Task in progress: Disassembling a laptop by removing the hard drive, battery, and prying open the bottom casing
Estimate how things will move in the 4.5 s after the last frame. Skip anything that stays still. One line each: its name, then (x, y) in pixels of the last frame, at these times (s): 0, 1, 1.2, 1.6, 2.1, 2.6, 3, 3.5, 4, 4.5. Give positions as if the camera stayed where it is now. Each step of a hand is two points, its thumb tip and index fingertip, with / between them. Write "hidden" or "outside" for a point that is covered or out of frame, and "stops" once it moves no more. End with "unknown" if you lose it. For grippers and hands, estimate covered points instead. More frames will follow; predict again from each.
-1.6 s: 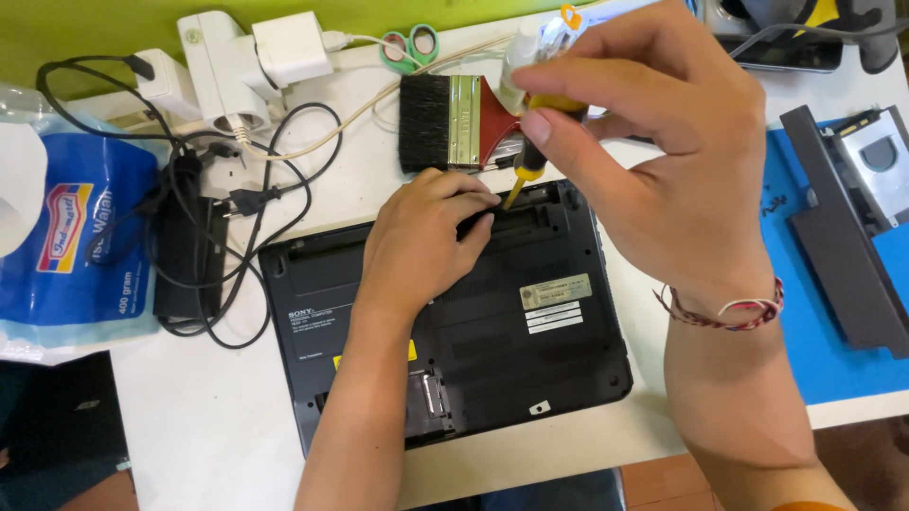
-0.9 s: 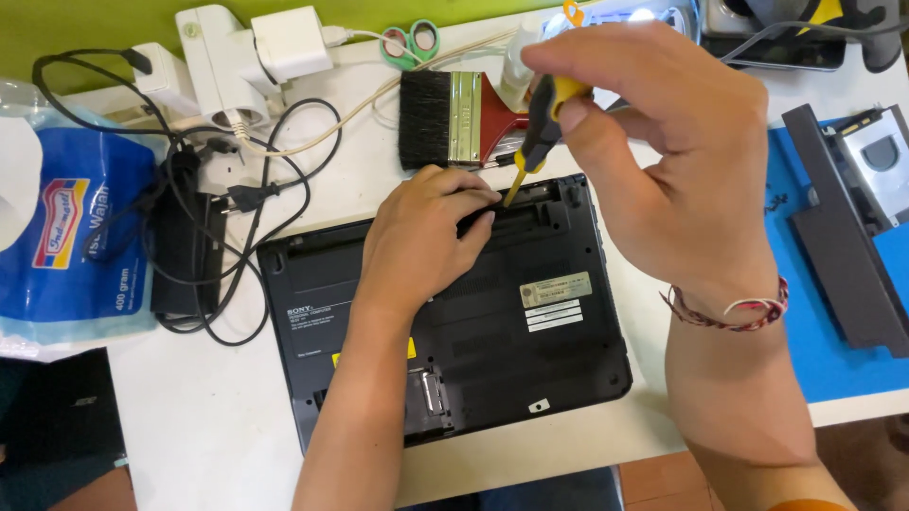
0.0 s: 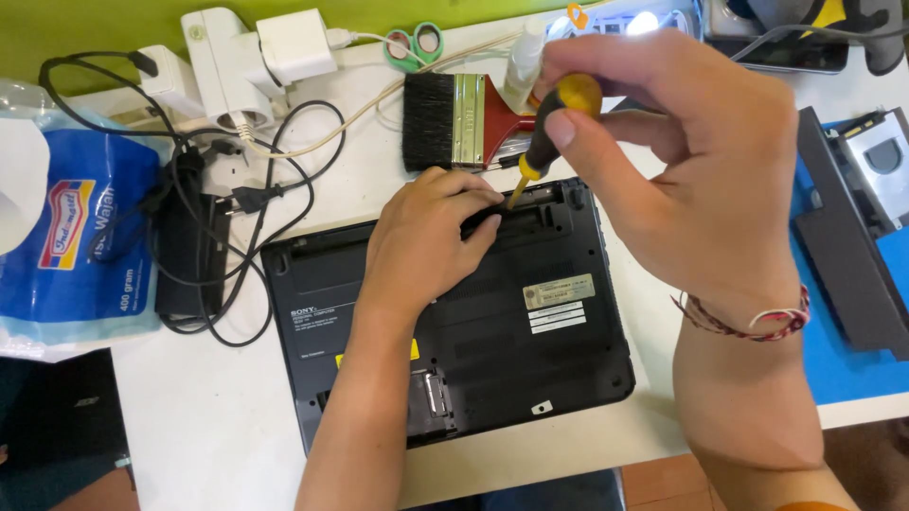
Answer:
yellow and black screwdriver: hidden hidden hidden hidden hidden hidden (610, 122) hidden (788, 141) outside
left hand: (495, 217)/(498, 203) (528, 254)/(502, 194) (530, 255)/(500, 199) (531, 255)/(501, 197) (529, 256)/(501, 194) (502, 217)/(505, 203) (504, 216)/(508, 210) (505, 209)/(503, 203) (500, 209)/(498, 212) (741, 230)/(727, 238)
right hand: (559, 106)/(555, 65) (567, 96)/(560, 51) (546, 96)/(551, 72) (549, 98)/(554, 56) (570, 108)/(536, 58) (595, 101)/(555, 50) (627, 80)/(604, 28) (636, 75)/(612, 20) (754, 109)/(762, 20) outside

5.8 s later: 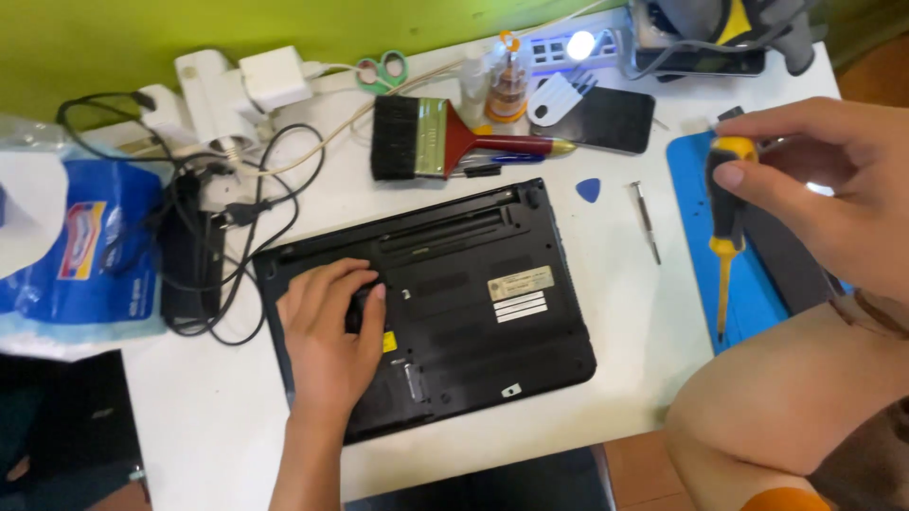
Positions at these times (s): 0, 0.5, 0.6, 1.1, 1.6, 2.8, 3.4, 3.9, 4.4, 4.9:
yellow and black screwdriver: (726, 230) (596, 231) (580, 230) (598, 322) stops
laptop body with motherboard: (426, 309) (419, 324) (416, 327) (409, 328) (416, 330) (406, 337) hidden hidden hidden hidden
left hand: (374, 285)/(375, 278) (318, 332)/(286, 280) (319, 332)/(272, 284) (257, 313)/(209, 277) (268, 295)/(231, 260) (267, 293)/(232, 261) (259, 294)/(227, 263) (226, 304)/(226, 275) (217, 312)/(222, 277) (206, 317)/(219, 278)
right hand: (720, 169)/(722, 125) (597, 216)/(588, 190) (585, 219)/(583, 192) (517, 227)/(521, 198) (512, 221)/(519, 176) (511, 221)/(532, 177) (533, 219)/(563, 174) (550, 211)/(579, 169) (555, 212)/(569, 167) (558, 251)/(565, 188)

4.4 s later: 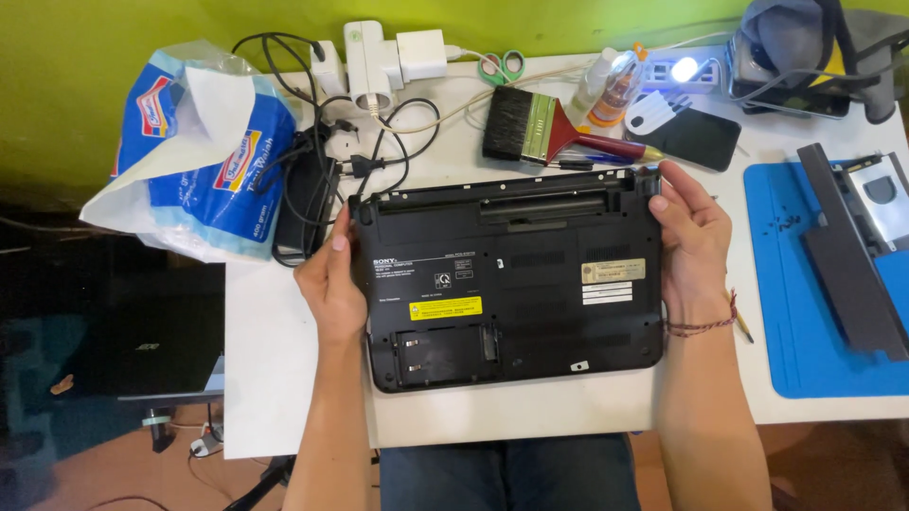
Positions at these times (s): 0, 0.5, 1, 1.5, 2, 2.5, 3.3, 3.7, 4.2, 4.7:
black laptop bottom cover: (508, 280) (507, 279) (509, 281) (518, 286) (526, 278) (519, 238) (487, 164) (582, 148) (371, 282) (461, 206)
left hand: (340, 238)/(346, 210) (332, 239)/(343, 211) (330, 243)/(338, 216) (299, 244)/(329, 205) (299, 245)/(336, 214) (352, 247)/(365, 221) (313, 229)/(324, 199) (365, 235)/(351, 193) (318, 321)/(456, 220) (341, 275)/(435, 216)
right hand: (648, 203)/(664, 167) (650, 234)/(663, 182) (649, 242)/(655, 193) (664, 244)/(667, 200) (700, 231)/(698, 190) (716, 194)/(693, 169) (655, 260)/(634, 224) (630, 271)/(651, 211) (531, 409)/(489, 352) (478, 385)/(464, 358)

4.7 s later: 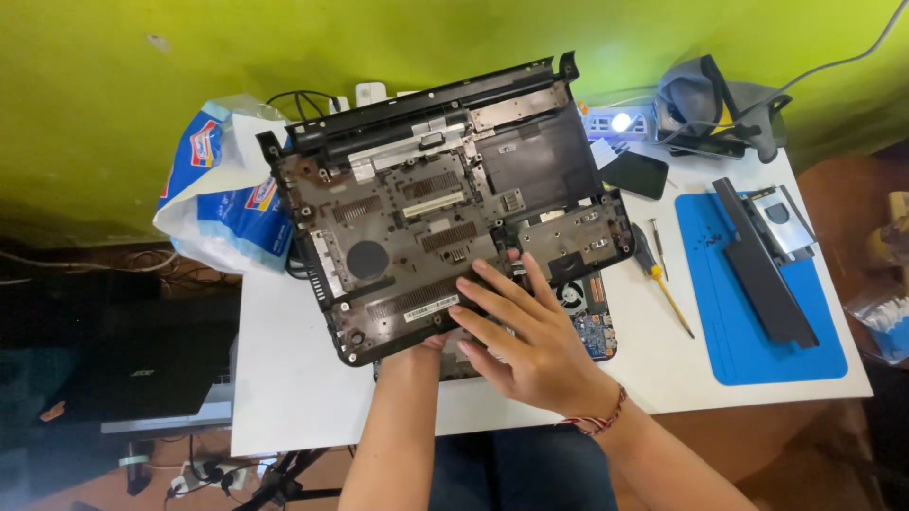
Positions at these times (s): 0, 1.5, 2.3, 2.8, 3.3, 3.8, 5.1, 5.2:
black laptop bottom cover: (447, 210) (464, 220) (449, 225) (464, 229) (452, 221) (411, 223) (412, 261) (412, 257)
laptop body with motherboard: (582, 319) (582, 319) (582, 319) (582, 319) (582, 319) (582, 319) (528, 340) (529, 335)
left hand: (354, 266)/(427, 225) (346, 266)/(360, 262) (338, 273)/(354, 266) (343, 270)/(362, 266) (334, 273)/(350, 264) (306, 289)/(318, 280) (307, 330)/(311, 313) (312, 324)/(314, 308)
right hand: (462, 338)/(451, 315) (669, 232)/(634, 237) (639, 260)/(628, 243) (605, 268)/(614, 248) (651, 254)/(635, 256) (620, 277)/(615, 275) (597, 282)/(600, 261) (600, 285)/(604, 262)

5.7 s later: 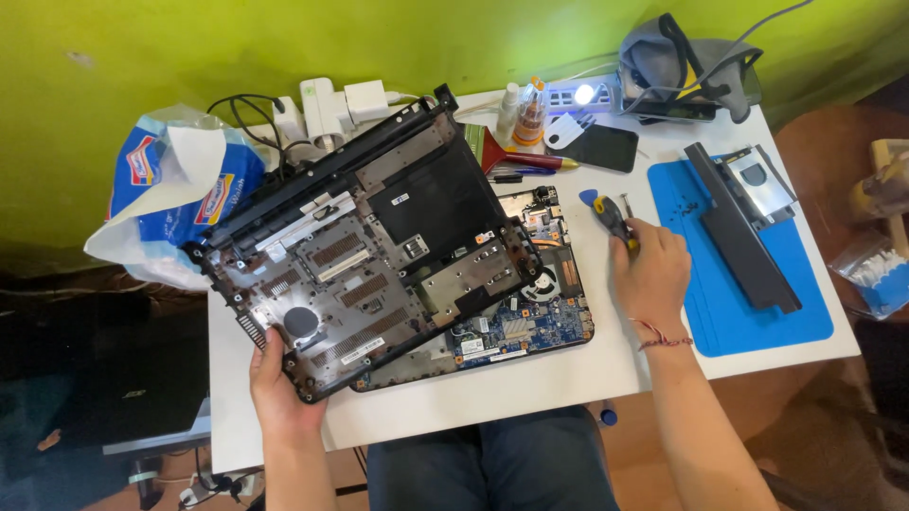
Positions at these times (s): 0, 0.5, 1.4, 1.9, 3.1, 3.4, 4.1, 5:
yellow and black screwdriver: (623, 234) (656, 225) stops
black laptop bottom cover: (369, 253) (372, 255) (471, 275) (367, 295) (426, 258) (440, 286) (374, 351) (264, 324)
laptop body with motherboard: (504, 324) (504, 324) (504, 324) (504, 324) (514, 348) (520, 375) (479, 419) (368, 413)
left hand: (275, 331)/(277, 311) (279, 330)/(281, 313) (335, 296)/(352, 283) (235, 351)/(256, 338) (297, 310)/(315, 298) (304, 328)/(320, 315) (234, 409)/(259, 393) (136, 437)/(160, 407)
right hand: (616, 240)/(630, 222) (651, 228)/(663, 210) (602, 249)/(588, 239) (619, 241)/(618, 227) (559, 260)/(571, 222) (570, 262)/(568, 242) (528, 287)/(511, 274) (449, 298)/(446, 275)

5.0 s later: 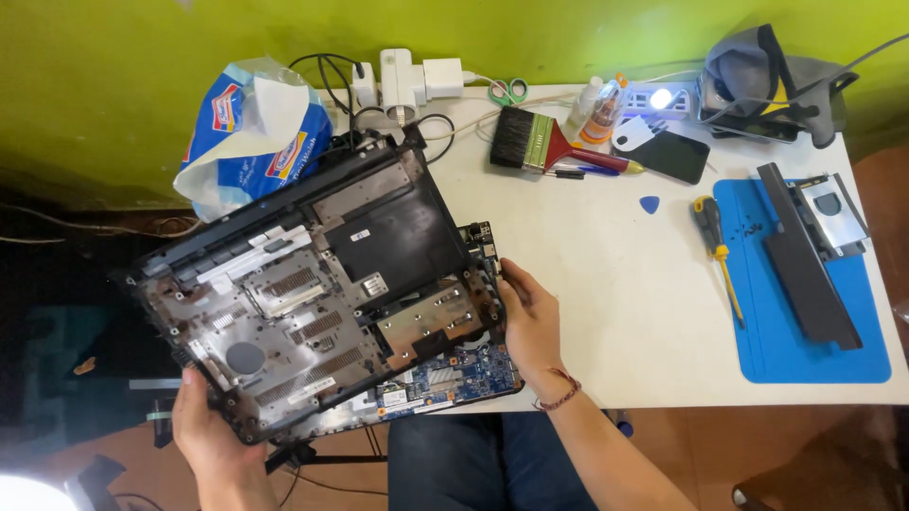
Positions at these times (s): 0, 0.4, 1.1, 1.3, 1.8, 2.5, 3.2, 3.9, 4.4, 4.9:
black laptop bottom cover: (315, 284) (313, 279) (349, 259) (453, 241) (600, 281) (599, 292) stops
laptop body with motherboard: (426, 380) (426, 369) (507, 289) stops
left hand: (190, 373)/(212, 348) (193, 357)/(205, 330) (207, 320)/(224, 302) (314, 229)/(324, 242) (550, 173)/(538, 186) (512, 185)/(527, 176) (505, 189)/(513, 181) (511, 190)/(517, 179) (520, 181)/(520, 167) (513, 152)/(484, 151)
right hand: (503, 284)/(500, 261) (496, 285)/(497, 258) (614, 244)/(597, 214) (711, 191)/(712, 142) (682, 245)/(676, 249) (674, 255)/(674, 258) (662, 223)/(664, 219) (685, 196)/(687, 173) (675, 223)/(680, 188) (631, 177)/(634, 152)

